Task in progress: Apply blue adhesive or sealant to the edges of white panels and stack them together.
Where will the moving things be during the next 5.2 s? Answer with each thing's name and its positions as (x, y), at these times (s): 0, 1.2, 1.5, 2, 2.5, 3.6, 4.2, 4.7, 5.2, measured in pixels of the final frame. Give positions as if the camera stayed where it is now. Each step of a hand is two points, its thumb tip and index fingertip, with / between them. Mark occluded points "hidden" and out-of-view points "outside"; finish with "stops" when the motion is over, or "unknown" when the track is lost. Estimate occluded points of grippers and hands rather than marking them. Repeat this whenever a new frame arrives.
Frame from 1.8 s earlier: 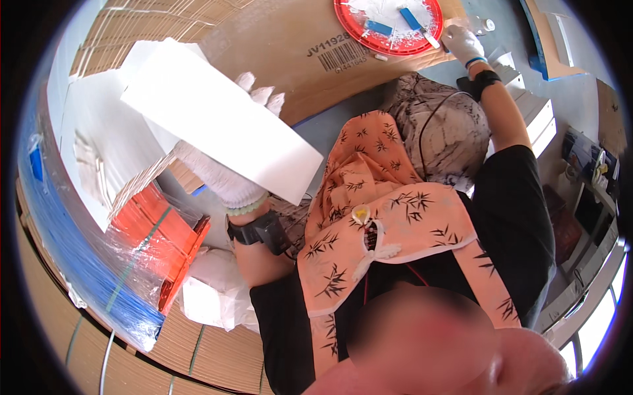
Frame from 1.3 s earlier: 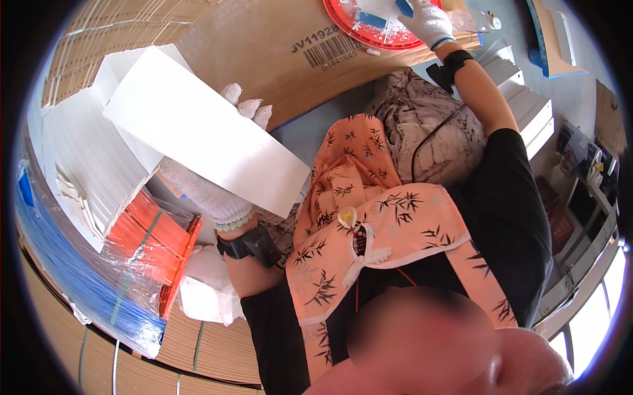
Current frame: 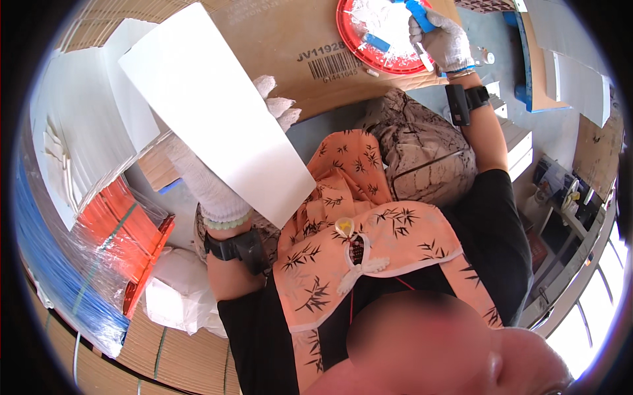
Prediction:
white rectangular panel: (216, 117) (320, 138) (329, 130) (319, 140) (318, 140) (325, 144) (324, 140) (294, 143) (285, 151)
blue applicator tool: (419, 15) outside outside outside outside outside (353, 2) outside outside
left hand: (161, 125)/(234, 75) (260, 151)/(345, 127) (286, 142)/(344, 130) (269, 150)/(350, 128) (281, 150)/(348, 131) (261, 151)/(356, 129) (273, 143)/(351, 125) (235, 145)/(338, 140) (272, 150)/(328, 148)
right hand: (433, 13)/(416, 13) (341, 1)/outside (336, 9)/outside outside/(281, 4) (341, 4)/(284, 2) (375, 11)/(337, 0) (367, 17)/(322, 9) outside outside

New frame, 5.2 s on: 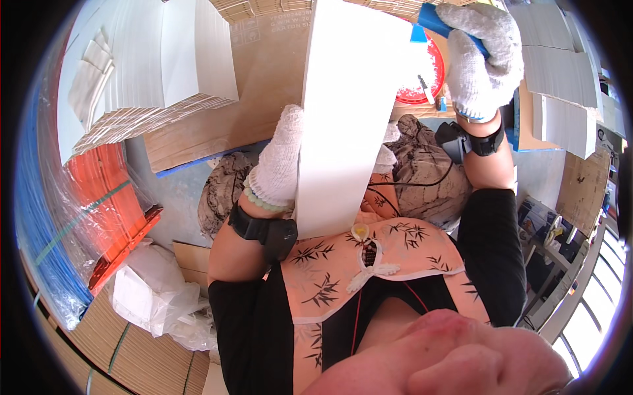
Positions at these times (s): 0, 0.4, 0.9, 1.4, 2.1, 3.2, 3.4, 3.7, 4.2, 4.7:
white rectangular panel: (348, 114) (349, 115) (345, 115) (337, 115) (343, 113) (334, 113) (312, 115) (282, 110) (278, 129) (277, 135)
blue applicator tool: (444, 26) (440, 25) (436, 19) (424, 16) (434, 18) (392, 10) (403, 23) (421, 45) (400, 164) (384, 164)
left hand: (342, 107)/(382, 121) (357, 118)/(380, 121) (358, 118)/(384, 122) (344, 113)/(376, 111) (359, 128)/(380, 121) (308, 91)/(370, 94) (277, 55)/(344, 51) (174, 70)/(268, 17) (144, 104)/(244, 18) (142, 109)/(245, 24)
right hand: (452, 27)/(440, 13) (461, 33)/(446, 17) (454, 35)/(444, 10) (449, 35)/(438, 9) (453, 39)/(443, 9) (407, 18)/outside outside (439, 69)/(433, 44) (407, 173)/(396, 176) (395, 174)/(385, 177)

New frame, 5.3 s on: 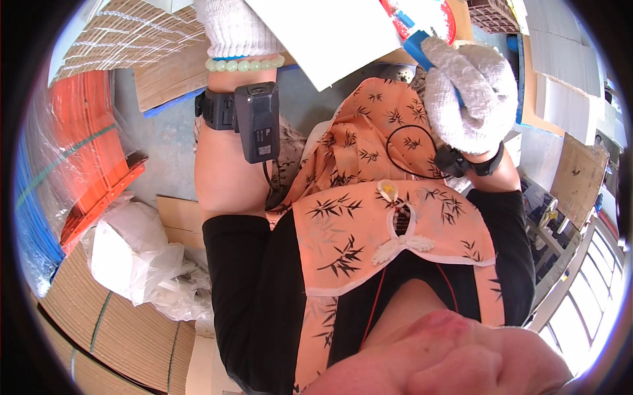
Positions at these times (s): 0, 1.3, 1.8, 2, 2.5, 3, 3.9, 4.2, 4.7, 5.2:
white rectangular panel: (312, 12) (298, 2) (292, 8) (293, 11) (293, 13) (293, 13) (299, 11) (276, 12) (255, 6) outside
blue applicator tool: (424, 54) (398, 56) (388, 51) (388, 49) (384, 50) (382, 50) (382, 56) (402, 25) (391, 31) (394, 27)
right hand: (435, 78)/(425, 71) (402, 72)/(393, 54) (396, 67)/(385, 44) (395, 67)/(384, 44) (391, 61)/(380, 40) (391, 58)/(377, 37) (392, 62)/(379, 43) (415, 29)/(408, 14) (401, 35)/(396, 16) (402, 33)/(397, 16)

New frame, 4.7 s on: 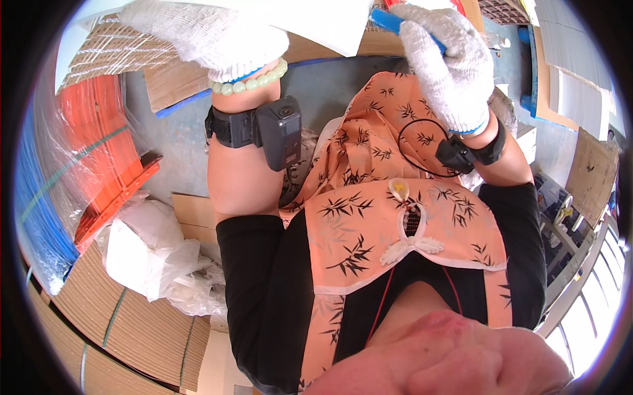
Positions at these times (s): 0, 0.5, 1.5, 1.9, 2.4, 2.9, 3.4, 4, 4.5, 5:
white rectangular panel: (257, 6) outside outside outside outside outside outside outside outside outside
blue applicator tool: (398, 25) (400, 20) (402, 9) (398, 8) (396, 14) (394, 17) (404, 7) (408, 2) (403, 4) (375, 90)
right hand: (408, 28)/(402, 9) (408, 26)/(403, 9) (417, 10)/(404, 1) (410, 8)/(399, 3) (404, 15)/(397, 7) (407, 23)/(397, 10) (419, 6)/(404, 1) (418, 4)/outside (412, 6)/outside (372, 91)/(359, 79)

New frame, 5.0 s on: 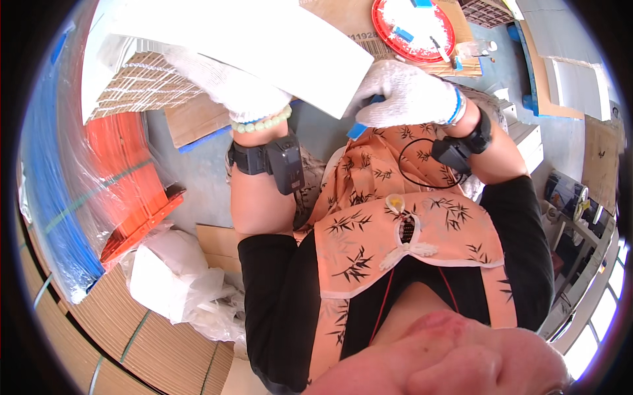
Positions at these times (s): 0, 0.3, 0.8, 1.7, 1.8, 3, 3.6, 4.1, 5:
white rectangular panel: (242, 32) (231, 27) (186, 61) (301, 12) (308, 10) (404, 52) (403, 56) (403, 51) (418, 59)
blue applicator tool: (364, 118) (357, 109) (361, 58) outside outside (505, 10) (503, 13) (510, 8) outside
left hand: (159, 46)/outside (180, 50)/outside (144, 94)/(185, 1) (276, 7)/outside (295, 9)/(284, 3) (382, 75)/(368, 48) (378, 77)/(365, 51) (374, 75)/(362, 49) (391, 84)/(383, 60)
right hand: (360, 120)/(350, 110) (360, 105)/(344, 101) (371, 52)/(361, 45) (471, 4)/outside (476, 4)/outside (521, 13)/(518, 1) (519, 15)/(518, 8) (521, 16)/(519, 4) (510, 11)/outside

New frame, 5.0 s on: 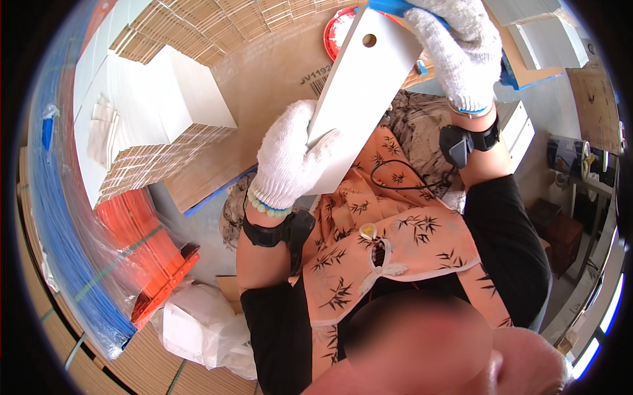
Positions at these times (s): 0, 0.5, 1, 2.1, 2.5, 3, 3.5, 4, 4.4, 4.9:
white rectangular panel: (354, 99) (351, 97) (264, 100) (257, 118) (261, 112) (251, 108) (219, 85) (315, 20) (489, 65) (473, 105)
blue applicator tool: (397, 8) (383, 9) (355, 51) (334, 95) (338, 82) (339, 115) (333, 152) (370, 102) (469, 95) (458, 122)
left hand: (335, 132)/(323, 112) (331, 131)/(322, 110) (229, 90)/(234, 75) (182, 114)/(184, 98) (187, 127)/(182, 104) (178, 113)/(178, 97) (201, 108)/(203, 94) (230, 85)/(239, 72) (236, 111)/(241, 107) (254, 149)/(254, 149)
right hand: (415, 18)/outside (403, 18)/outside (372, 53)/(362, 39) (343, 106)/(329, 90) (345, 93)/(333, 78) (335, 108)/(330, 98) (321, 133)/(317, 136) (371, 70)/(361, 79) (477, 87)/(468, 91) (463, 117)/(457, 118)

